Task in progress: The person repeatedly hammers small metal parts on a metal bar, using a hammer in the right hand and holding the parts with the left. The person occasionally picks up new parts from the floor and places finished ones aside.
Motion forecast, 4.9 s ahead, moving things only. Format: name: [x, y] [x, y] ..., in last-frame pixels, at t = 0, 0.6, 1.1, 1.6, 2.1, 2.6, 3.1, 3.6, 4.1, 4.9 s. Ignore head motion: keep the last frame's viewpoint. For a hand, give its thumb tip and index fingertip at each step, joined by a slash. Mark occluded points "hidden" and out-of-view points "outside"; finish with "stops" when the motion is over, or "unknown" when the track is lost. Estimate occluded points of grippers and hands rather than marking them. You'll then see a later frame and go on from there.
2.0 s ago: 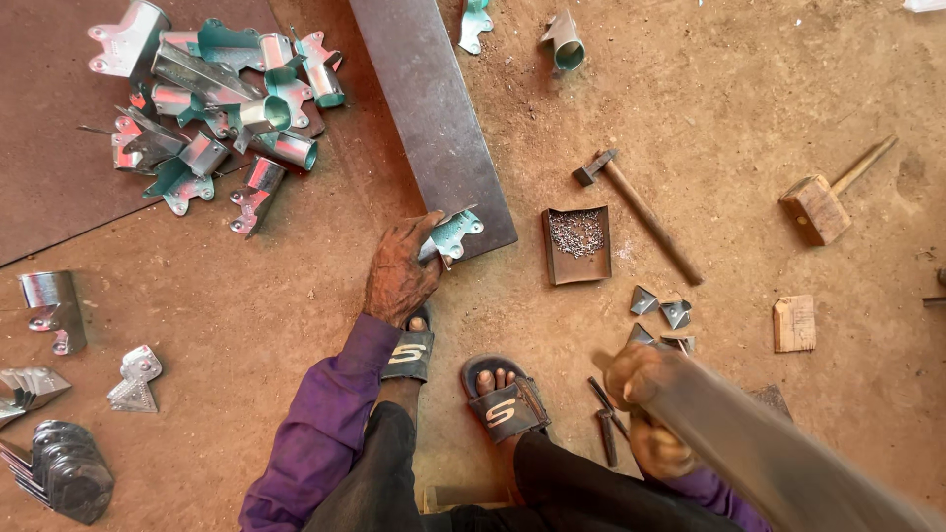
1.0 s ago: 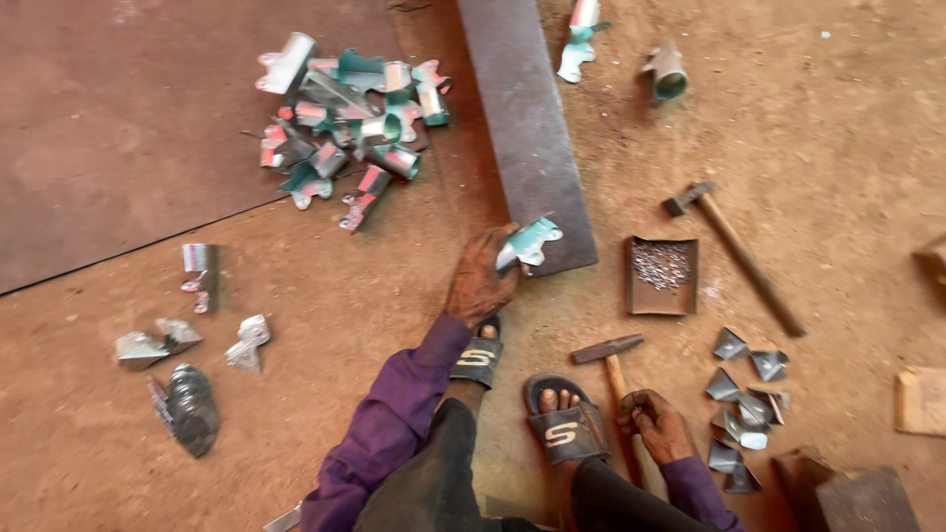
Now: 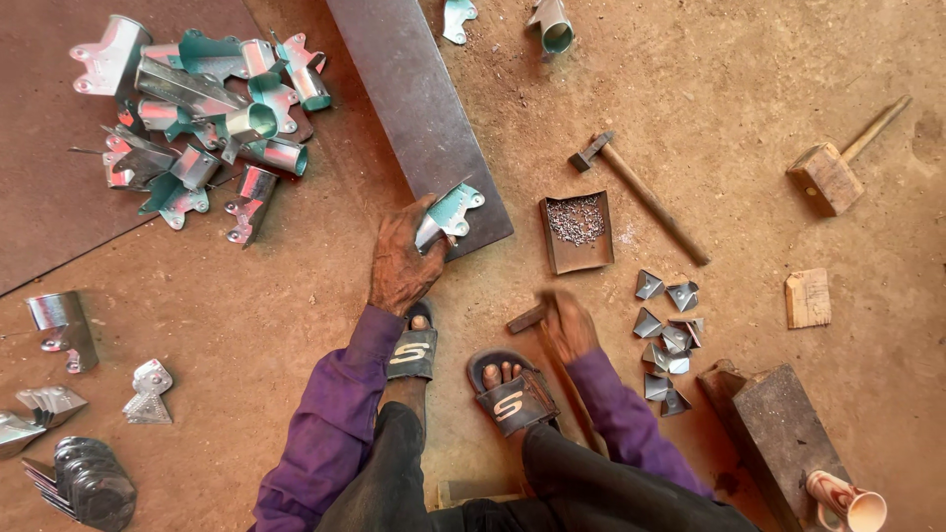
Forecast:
teal and silver tubular metal bracket: [448, 216] [450, 218] [451, 220] [451, 218] [452, 217] [434, 227] [416, 215] [393, 223] [403, 222] [423, 219]
cross-peen hammer with light wooden handle: [559, 369] [558, 333] [507, 271] [506, 268] [651, 407] [556, 340] [562, 366] [562, 366] [562, 366] [552, 327]
left hand: [447, 239]/[431, 195] [454, 241]/[433, 198] [450, 243]/[434, 198] [451, 244]/[435, 197] [452, 245]/[435, 199] [445, 245]/[413, 207] [409, 195]/[403, 187] [380, 200]/[381, 194] [388, 196]/[391, 193] [420, 198]/[408, 196]
right hand: [543, 301]/[542, 294] [574, 374]/[577, 387] [534, 317]/[544, 323] [540, 318]/[547, 316] [599, 390]/[575, 372] [579, 377]/[586, 387] [543, 323]/[538, 318] [462, 230]/[463, 221] [468, 237]/[471, 224] [578, 362]/[575, 377]

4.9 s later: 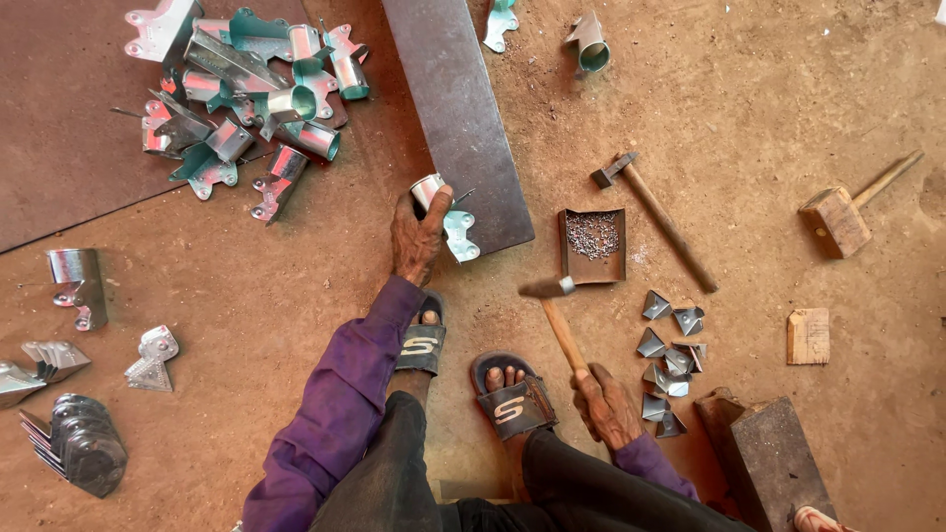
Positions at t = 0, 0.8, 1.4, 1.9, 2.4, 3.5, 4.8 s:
teal and silver tubular metal bracket: [446, 216] [450, 212] [444, 208] [448, 211] [449, 209] [418, 192] [445, 195]
cross-peen hammer with light wooden handle: [563, 334] [506, 258] [511, 251] [655, 396] [553, 347] [570, 368] [522, 267]
left hand: [448, 194]/[433, 192] [455, 190]/[434, 188] [448, 189]/[430, 189] [451, 189]/[427, 184] [450, 188]/[426, 184] [404, 171]/[398, 166] [445, 175]/[413, 170]
right hand: [584, 372]/[579, 387] [531, 305]/[537, 304] [543, 308]/[547, 301] [584, 358]/[571, 341] [564, 375]/[567, 383] [477, 233]/[488, 219] [551, 326]/[555, 337]

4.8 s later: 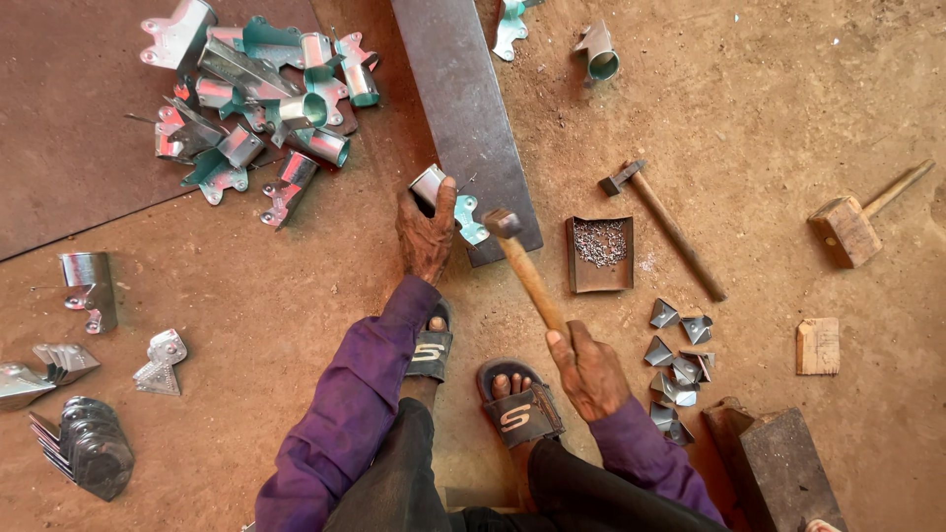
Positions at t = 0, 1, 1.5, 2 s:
cross-peen hammer with light wooden handle: [528, 275] [668, 421] [576, 364] [561, 385]
right hand: [557, 334]/[561, 344] [585, 368]/[583, 363] [573, 407]/[577, 402] [602, 292]/[610, 279]

